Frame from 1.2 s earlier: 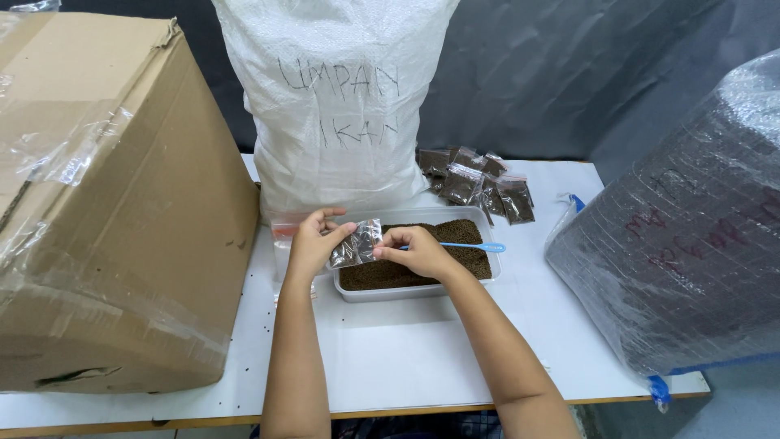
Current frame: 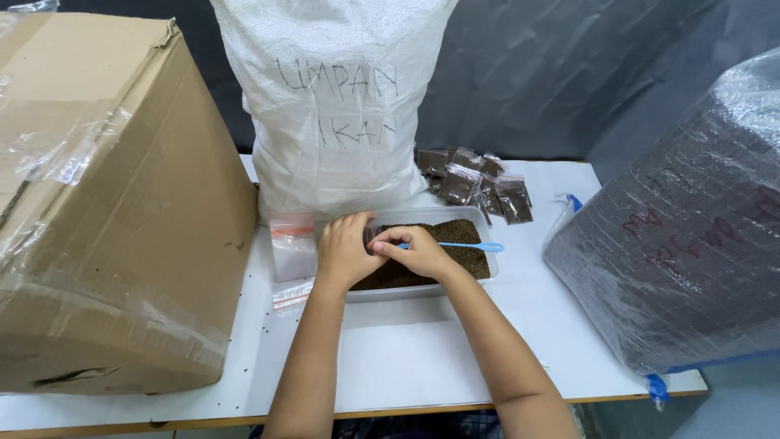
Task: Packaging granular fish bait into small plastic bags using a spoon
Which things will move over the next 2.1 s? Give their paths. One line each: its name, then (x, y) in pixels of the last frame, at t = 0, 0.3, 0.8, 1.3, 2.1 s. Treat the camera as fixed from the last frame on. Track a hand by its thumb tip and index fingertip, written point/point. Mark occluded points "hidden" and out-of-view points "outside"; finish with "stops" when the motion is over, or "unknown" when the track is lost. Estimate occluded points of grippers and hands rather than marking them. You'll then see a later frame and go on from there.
blue plastic spoon: (453, 245) (453, 245) (439, 243) (434, 246) (414, 263)
left hand: (382, 256)/(375, 218) (385, 250)/(374, 223) (388, 248)/(373, 222) (389, 243)/(373, 222) (390, 234)/(369, 220)
right hand: (373, 242)/(370, 243) (379, 239)/(374, 235) (453, 240)/(453, 238) (453, 250)/(453, 244) (425, 269)/(427, 264)

